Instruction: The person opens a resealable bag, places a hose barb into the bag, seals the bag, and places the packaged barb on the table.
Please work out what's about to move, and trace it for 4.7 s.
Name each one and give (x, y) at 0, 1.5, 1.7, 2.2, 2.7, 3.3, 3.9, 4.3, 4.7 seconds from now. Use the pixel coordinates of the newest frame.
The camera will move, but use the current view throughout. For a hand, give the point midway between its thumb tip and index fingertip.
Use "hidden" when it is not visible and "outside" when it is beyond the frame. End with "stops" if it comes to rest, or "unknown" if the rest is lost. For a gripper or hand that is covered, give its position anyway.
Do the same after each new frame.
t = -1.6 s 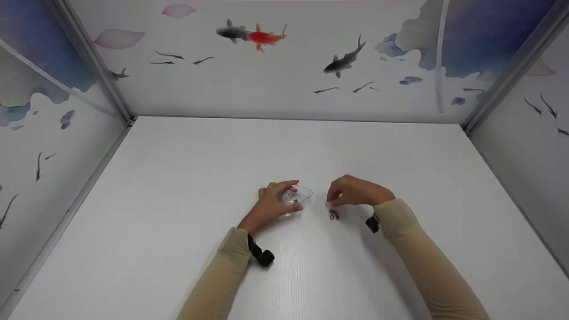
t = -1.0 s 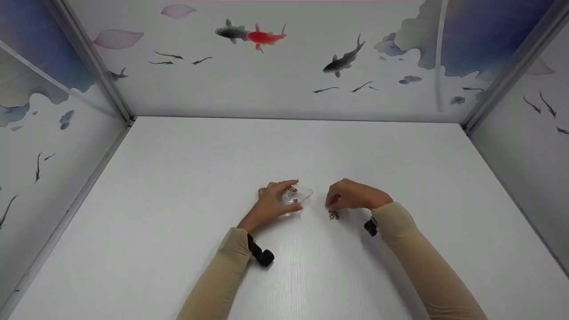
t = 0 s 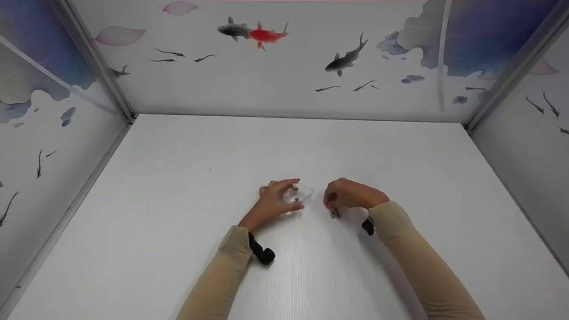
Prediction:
small metal hose barb: (328, 208) (312, 189) (307, 188) hidden hidden hidden hidden hidden hidden
right hand: (330, 208) (316, 191) (312, 191) (309, 190) (320, 191) (337, 199) (339, 209) stops

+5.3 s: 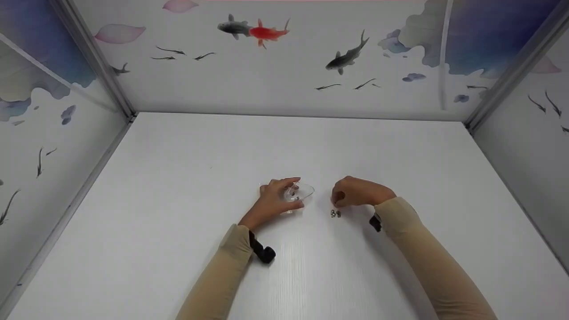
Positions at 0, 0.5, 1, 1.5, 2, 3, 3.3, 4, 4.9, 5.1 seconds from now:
small metal hose barb: (334, 205) (332, 201) (325, 194) (315, 190) (306, 189) hidden hidden hidden hidden hidden
right hand: (340, 207) (337, 203) (330, 197) (320, 192) (310, 191) (316, 194) (324, 197) (338, 207) stops

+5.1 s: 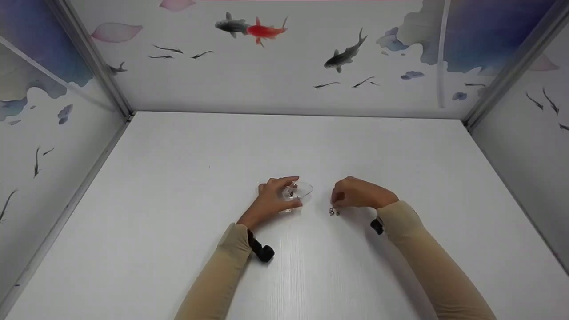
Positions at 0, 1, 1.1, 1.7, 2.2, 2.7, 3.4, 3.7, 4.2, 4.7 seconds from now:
small metal hose barb: (333, 205) (334, 201) (333, 201) (325, 192) (313, 188) (304, 187) hidden hidden hidden hidden
right hand: (337, 208) (338, 204) (337, 203) (329, 194) (318, 190) (309, 189) (320, 197) (327, 202) (339, 212) (341, 216)

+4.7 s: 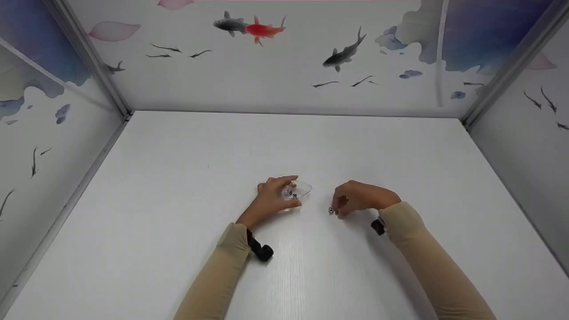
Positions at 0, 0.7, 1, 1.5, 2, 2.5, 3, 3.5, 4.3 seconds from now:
small metal hose barb: (337, 212) (336, 213) (336, 213) (334, 209) (329, 200) (319, 191) (307, 187) hidden hidden
right hand: (340, 215) (340, 216) (341, 215) (340, 210) (333, 202) (322, 194) (311, 189) (307, 188) (321, 197)

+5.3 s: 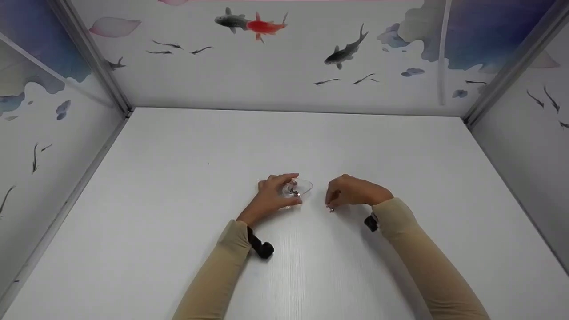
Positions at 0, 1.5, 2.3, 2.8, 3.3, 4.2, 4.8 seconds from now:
small metal hose barb: (329, 207) (317, 187) hidden hidden hidden hidden hidden
right hand: (332, 208) (321, 190) (310, 186) (316, 191) (330, 203) (335, 213) (335, 213)

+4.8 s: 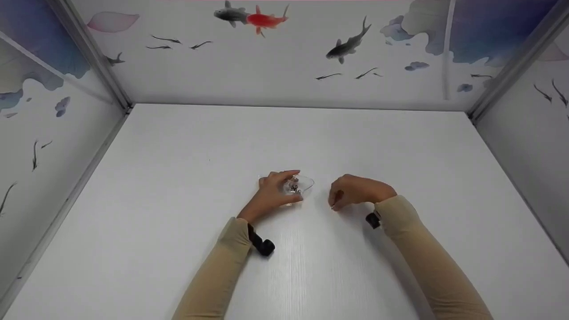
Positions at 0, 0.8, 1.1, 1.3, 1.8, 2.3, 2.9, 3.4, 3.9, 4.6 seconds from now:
clear resealable plastic bag: (299, 186) (298, 185) (298, 186) (298, 186) (298, 186) (298, 186) (297, 187) (296, 191) (290, 196) (290, 197)
small metal hose barb: (333, 206) (328, 194) (322, 189) (320, 187) (311, 181) (306, 180) hidden hidden hidden hidden
right hand: (336, 209) (332, 197) (327, 191) (324, 188) (315, 184) (311, 183) (309, 181) (312, 185) (308, 202) (312, 201)

